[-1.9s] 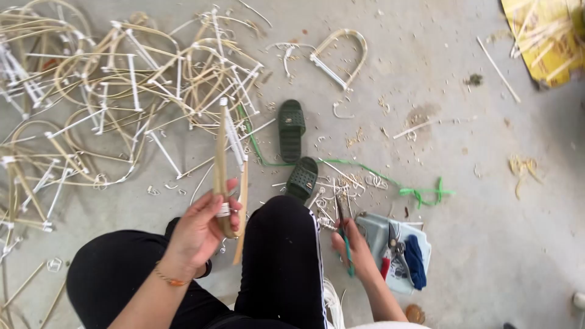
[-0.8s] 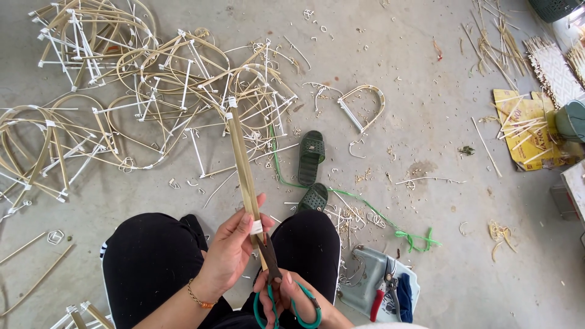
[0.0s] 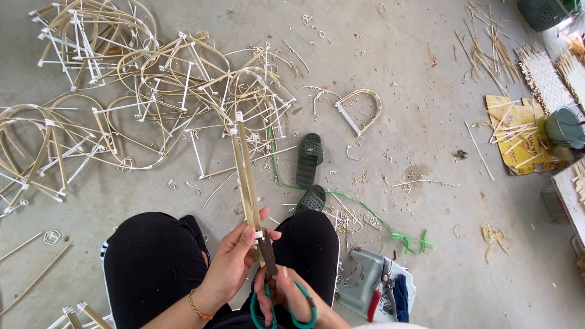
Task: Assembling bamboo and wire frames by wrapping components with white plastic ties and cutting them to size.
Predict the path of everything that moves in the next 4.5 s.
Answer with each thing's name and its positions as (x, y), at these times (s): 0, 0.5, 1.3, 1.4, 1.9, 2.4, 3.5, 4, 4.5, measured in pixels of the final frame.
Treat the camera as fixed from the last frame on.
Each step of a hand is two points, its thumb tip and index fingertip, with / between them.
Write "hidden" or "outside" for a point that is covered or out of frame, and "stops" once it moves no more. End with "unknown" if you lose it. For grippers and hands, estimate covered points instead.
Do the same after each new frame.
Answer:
green-handled scissors: (275, 283) (291, 266) (362, 211) (370, 214) (397, 224) (398, 219) hidden hidden hidden
bamboo arch frame with white crossbar: (245, 183) (240, 212) (212, 190) (187, 177) (191, 155) (208, 168) (221, 154) (241, 176) (219, 122)
bamboo arch frame with loose end: (250, 181) (252, 212) (316, 188) (328, 184) (361, 183) (371, 184) hidden hidden hidden
bamboo arch frame with white crossbar: (227, 148) (227, 148) (227, 148) (227, 148) (227, 148) (227, 148) (227, 148) (264, 194) (219, 117)
left hand: (249, 227)/(267, 212) (228, 198)/(246, 189) (166, 197)/(182, 203) (121, 187)/(139, 198) (129, 161)/(144, 171) (235, 175)/(235, 178) (209, 161)/(208, 140) (174, 135)/(183, 125) (184, 144)/(183, 129)
right hand: (287, 266)/(257, 290) (261, 273)/(278, 237) (360, 200)/(359, 201) (370, 203)/(368, 203) (402, 215)/(398, 215) (386, 208)/(395, 206) (259, 152)/(265, 142) (277, 156)/(270, 164) (284, 122)/(260, 129)

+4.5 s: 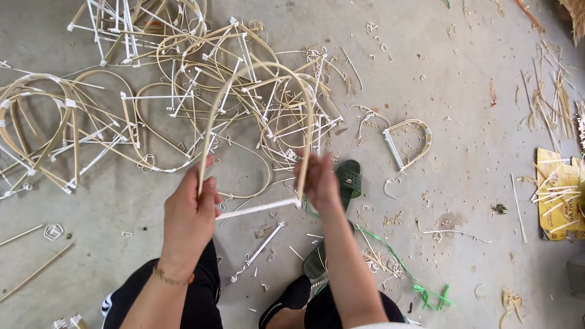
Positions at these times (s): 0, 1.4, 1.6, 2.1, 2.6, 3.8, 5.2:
bamboo arch frame with white crossbar: (256, 146) (339, 251) (322, 274) (329, 286) (323, 288) stops
bamboo arch frame with white crossbar: (261, 146) (346, 268) (320, 279) (330, 287) (373, 292) (329, 295) (324, 292)
left hand: (215, 182)/(215, 159) (292, 228)/(298, 236) (291, 261)/(295, 256) (290, 267)/(296, 268) (288, 281)/(292, 267) (291, 289)/(293, 274) (292, 288)/(295, 271)
right hand: (327, 152)/(297, 153) (419, 216)/(404, 214) (371, 229)/(366, 225) (356, 321)/(370, 302) (378, 313)/(379, 292) outside/(375, 313) (353, 327)/(363, 306)

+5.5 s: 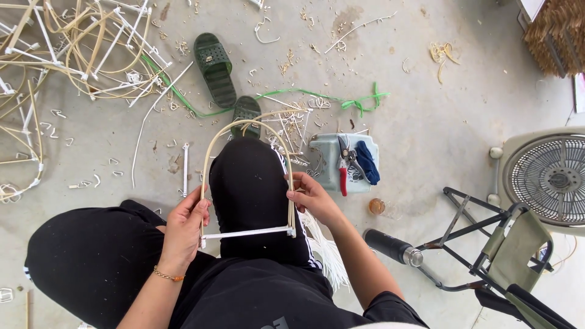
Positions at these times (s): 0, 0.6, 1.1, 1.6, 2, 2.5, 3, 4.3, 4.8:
bamboo arch frame with white crossbar: (247, 181) (185, 176) (185, 201) (192, 211) (195, 213) (189, 217) (185, 216) hidden hidden
bamboo arch frame with white crossbar: (250, 181) (185, 173) (184, 197) (191, 207) (194, 210) (187, 213) (183, 212) hidden hidden
left hand: (206, 201)/(208, 185) (139, 217)/(135, 200) (137, 232)/(132, 220) (157, 242)/(140, 217) (157, 226)/(176, 227) (155, 229)/(173, 228) (160, 227)/(171, 234) unknown
right hand: (288, 193)/(286, 177) (238, 182)/(237, 168) (232, 202)/(231, 181) (239, 202)/(239, 188) (231, 188)/(221, 188) (222, 197)/(215, 200) (204, 224)/(192, 200) (273, 146)/(267, 137) (295, 198)/(292, 196)

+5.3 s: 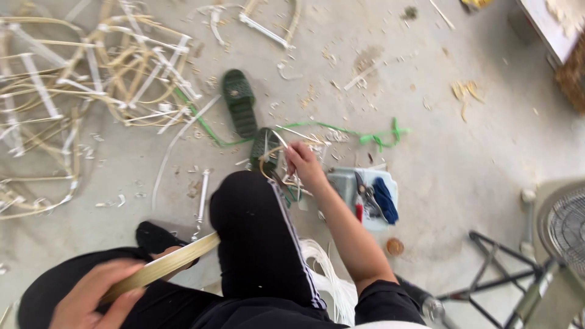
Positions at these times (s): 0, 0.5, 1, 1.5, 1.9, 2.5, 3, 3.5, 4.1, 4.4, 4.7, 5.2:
green-handled scissors: (292, 189) (292, 189) (292, 189) (292, 189) (271, 202) (204, 243) (245, 183) (267, 200) (291, 218) stops
bamboo arch frame with white crossbar: (165, 265) (164, 292) (186, 278) (167, 299) (163, 302) (149, 319) (151, 311) (152, 312) (153, 297) (150, 299) (159, 288) (161, 283)
bamboo arch frame with white crossbar: (164, 261) (163, 288) (185, 276) (166, 296) (163, 298) (148, 316) (150, 308) (150, 309) (151, 294) (148, 296) (157, 285) (159, 280)
long white plastic tie: (282, 142) (217, 202) (131, 197) (161, 247) (158, 239) (88, 280) (91, 270) (90, 274) (293, 185) (262, 194) (249, 199) (192, 246)
left hand: (137, 294)/(139, 273) (161, 307)/(165, 279) (173, 297)/(175, 274) (108, 322)/(118, 306) outside/(132, 310) outside/(156, 307) outside/(162, 301) (152, 324)/(159, 298) (154, 307)/(160, 283) (149, 304)/(153, 277) (155, 296)/(159, 264) (162, 293)/(163, 266)
right hand: (283, 163)/(281, 165) (272, 144)/(269, 140) (199, 242)/(185, 238) (290, 220)/(291, 200) (286, 213)/(285, 200) (216, 267)/(193, 236) (240, 199)/(237, 181) (161, 223)/(142, 218) (426, 116)/(428, 114) (366, 211)/(354, 198) (252, 255)/(257, 246) (175, 280)/(168, 301)

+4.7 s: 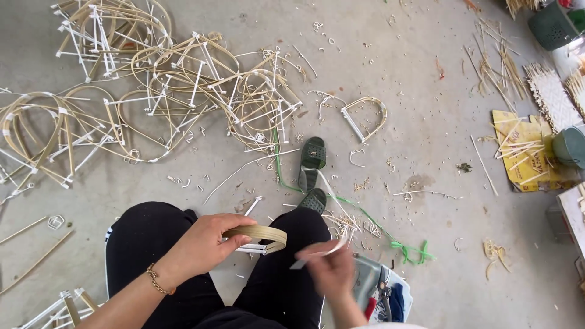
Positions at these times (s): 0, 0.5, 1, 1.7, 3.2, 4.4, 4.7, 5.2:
bamboo arch frame with white crossbar: (250, 238) (249, 236) (255, 246) (245, 240) (243, 245) (251, 248) (247, 247) (243, 247)
bamboo arch frame with white crossbar: (250, 235) (249, 233) (255, 244) (245, 237) (243, 242) (251, 245) (247, 245) (243, 245)
long white plastic tie: (336, 206) (284, 219) (280, 205) (248, 245) (277, 270) (310, 208) (275, 206) (305, 264)
left hand: (248, 240)/(256, 221) (249, 243)/(254, 226) (250, 248)/(261, 233) (247, 248)/(253, 235) (248, 259)/(249, 244) (252, 262)/(259, 235) (249, 258)/(256, 240) (249, 261)/(251, 247)
right hand: (311, 254)/(318, 249) (257, 241)/(256, 249) (269, 222)/(273, 226) (262, 264)/(256, 265) (263, 246)/(270, 242) (254, 217)/(257, 224) (302, 178)/(299, 189) (269, 248)/(266, 249)

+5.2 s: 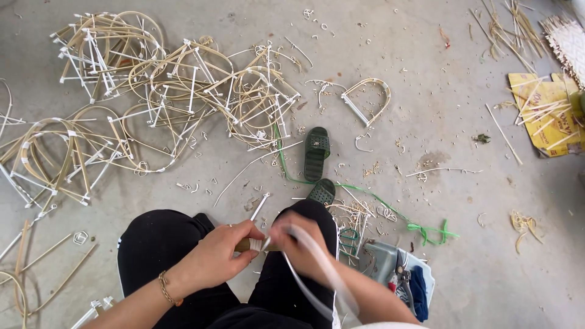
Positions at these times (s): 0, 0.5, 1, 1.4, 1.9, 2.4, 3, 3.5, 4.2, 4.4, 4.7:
bamboo arch frame with white crossbar: (249, 245) (250, 245) (251, 243) (249, 242) (254, 235) (260, 237) (255, 241) (252, 242) (260, 252) (259, 236) (257, 239)
bamboo arch frame with white crossbar: (249, 242) (250, 242) (251, 241) (248, 239) (254, 232) (260, 234) (255, 238) (252, 239) (261, 249) (259, 234) (257, 237)
long white plastic tie: (311, 256) (232, 195) (273, 273) (218, 192) (264, 233) (293, 278) (282, 206) (262, 273) (333, 205) (347, 233) (332, 228)
left hand: (255, 258)/(257, 244) (255, 254)/(259, 238) (258, 252)/(259, 241) (245, 253)/(246, 225) (257, 243)/(261, 232) (256, 242)/(265, 225) (260, 254)/(267, 232) (256, 253)/(262, 238) (268, 259)/(266, 239) (273, 245)/(268, 226) (278, 251)/(266, 229)
right hand: (272, 243)/(270, 244) (295, 195)/(297, 196) (268, 268)/(266, 263) (227, 215)/(235, 222) (256, 257)/(247, 257) (267, 264)/(276, 255) (277, 206)/(284, 220) (265, 264)/(259, 261) (403, 136)/(410, 114) (333, 184)/(327, 168) (283, 220)/(281, 214)

